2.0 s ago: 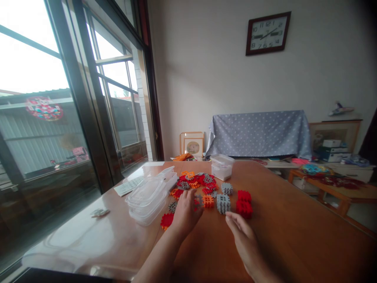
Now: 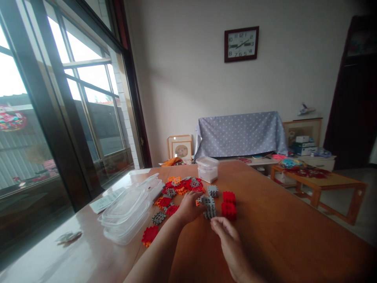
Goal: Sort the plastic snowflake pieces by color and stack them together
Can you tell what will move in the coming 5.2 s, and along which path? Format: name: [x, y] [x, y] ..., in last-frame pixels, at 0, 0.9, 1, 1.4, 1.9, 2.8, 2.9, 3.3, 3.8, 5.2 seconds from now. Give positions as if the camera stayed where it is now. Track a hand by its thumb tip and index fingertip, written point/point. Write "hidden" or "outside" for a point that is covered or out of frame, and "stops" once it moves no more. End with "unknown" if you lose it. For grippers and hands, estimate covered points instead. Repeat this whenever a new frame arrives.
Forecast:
gray plastic snowflake piece: [159, 218] [162, 213] [162, 213] [163, 211] [166, 202] [207, 217] [206, 219] [207, 235] [208, 232] [206, 201]
left hand: [205, 208]/[204, 196] [161, 217]/[163, 211] [163, 219]/[164, 216] [165, 218]/[164, 219] [163, 209]/[166, 207] [202, 221]/[200, 219] [201, 222]/[199, 220] [204, 226]/[202, 222] [203, 228]/[203, 225] [196, 214]/[197, 211]
right hand: [215, 220]/[212, 223] [213, 224]/[211, 225] [213, 224]/[211, 226] [213, 223]/[210, 226] [213, 224]/[210, 227] [214, 223]/[211, 222] [214, 224]/[211, 224] [212, 228]/[212, 221] [215, 237]/[215, 219] [212, 207]/[206, 187]

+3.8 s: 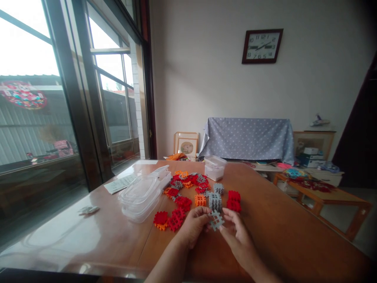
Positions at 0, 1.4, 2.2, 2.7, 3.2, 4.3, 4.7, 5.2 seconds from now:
gray plastic snowflake piece: [216, 221] [215, 195] stops
red plastic snowflake piece: [184, 202] [184, 202] [184, 202] [184, 202] hidden [187, 206] [203, 205] [205, 206]
left hand: [213, 217]/[211, 214] [207, 204]/[206, 202] [205, 201]/[207, 195] [200, 199]/[206, 197] [197, 199]/[196, 200] [190, 209]/[188, 207] [202, 207]/[198, 211] [200, 205]/[199, 209]
right hand: [222, 226]/[223, 211] [219, 200]/[215, 183] [220, 200]/[215, 185] [218, 200]/[216, 203] [205, 220]/[205, 226] [203, 218]/[204, 225] [211, 209]/[208, 213] [209, 216]/[213, 202]

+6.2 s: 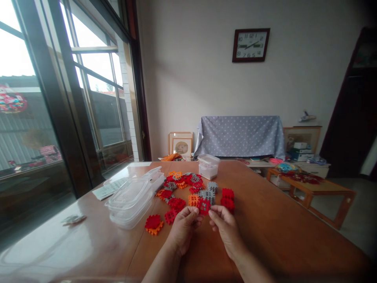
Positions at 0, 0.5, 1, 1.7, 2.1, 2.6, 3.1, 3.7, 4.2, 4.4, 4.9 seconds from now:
red plastic snowflake piece: [204, 206] [207, 209] [229, 198] [227, 201] stops
red plastic snowflake piece: [171, 216] [171, 216] [171, 216] [171, 216] [171, 216] [167, 217] [195, 212] [206, 212] [208, 222] [210, 218] [206, 218]
left hand: [198, 210]/[197, 214] [201, 211]/[201, 215] [200, 209]/[201, 213] [202, 210]/[202, 213] [196, 213]/[195, 213] [177, 222]/[178, 213] [198, 213]/[198, 211] [202, 219]/[203, 213] [203, 216]/[203, 213] [205, 217]/[203, 213] [201, 216]/[202, 214]
right hand: [211, 212]/[211, 209] [208, 218]/[210, 203] [232, 203]/[232, 192] [227, 204]/[227, 206] [206, 221]/[211, 230] [206, 222]/[211, 231] [210, 215]/[209, 226] [214, 212]/[214, 222] [213, 215]/[211, 218] [212, 216]/[211, 216] [212, 224]/[210, 207]

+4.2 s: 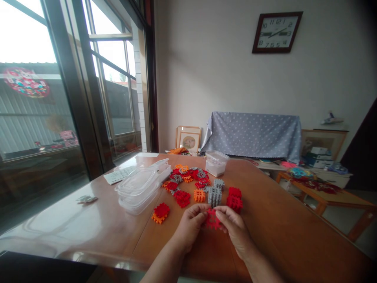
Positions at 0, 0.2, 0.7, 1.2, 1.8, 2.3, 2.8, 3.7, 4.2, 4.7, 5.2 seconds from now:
red plastic snowflake piece: [213, 219] [216, 215] [211, 214] [224, 208] [236, 199] stops
right hand: [219, 212]/[216, 215] [218, 213]/[216, 212] [217, 221]/[216, 204] [229, 217]/[229, 204] [244, 201]/[244, 194] [255, 199]/[249, 198] [254, 196]/[246, 197] [255, 197]/[243, 194] [252, 198]/[241, 192] [254, 201]/[242, 193] [262, 200]/[250, 200]

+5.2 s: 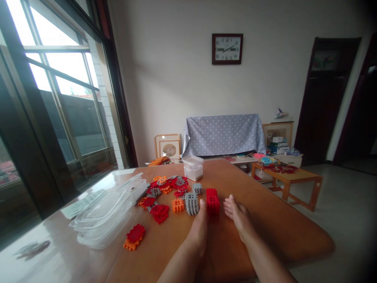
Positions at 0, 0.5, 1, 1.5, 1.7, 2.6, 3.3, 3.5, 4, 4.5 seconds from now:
red plastic snowflake piece: [136, 233] [136, 233] [137, 230] [138, 226] [160, 215] [205, 191] [211, 190] stops
left hand: [202, 200]/[211, 199] [201, 231]/[204, 227] [148, 232]/[151, 224] [141, 229]/[140, 227] [152, 214]/[161, 215] [177, 217]/[185, 218] [179, 215]/[184, 217] stops
right hand: [232, 196]/[224, 199] [213, 214]/[219, 225] [195, 229]/[203, 239] [194, 232]/[202, 243] [192, 230]/[193, 227] [205, 198]/[205, 186] [213, 192]/[212, 187] [213, 191]/[213, 186] [214, 189]/[213, 188] [218, 186]/[219, 191]

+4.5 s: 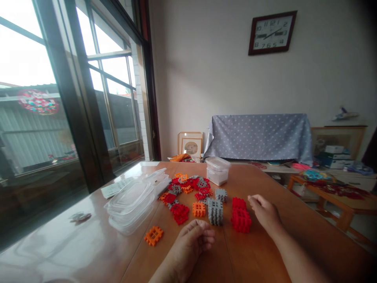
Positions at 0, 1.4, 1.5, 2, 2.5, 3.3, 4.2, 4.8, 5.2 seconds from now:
gray plastic snowflake piece: [202, 183] [205, 180] [206, 180] [205, 195] [202, 192] stops
red plastic snowflake piece: hidden hidden hidden hidden [185, 190] [221, 195] [242, 198] [240, 204] [240, 209]
left hand: [203, 224]/[207, 228] [211, 194]/[208, 185] [211, 194]/[208, 185] [199, 197]/[196, 193] [188, 188]/[186, 191] [218, 192]/[216, 193] [216, 191]/[213, 191] [200, 186]/[199, 189] [188, 187]/[187, 188]
right hand: [249, 198]/[249, 203] [246, 196]/[253, 208] [247, 196]/[253, 208] [246, 197]/[254, 208] [246, 197]/[252, 208] [249, 197]/[247, 190] [248, 205]/[247, 194] [247, 216]/[244, 204] [248, 204]/[246, 201]

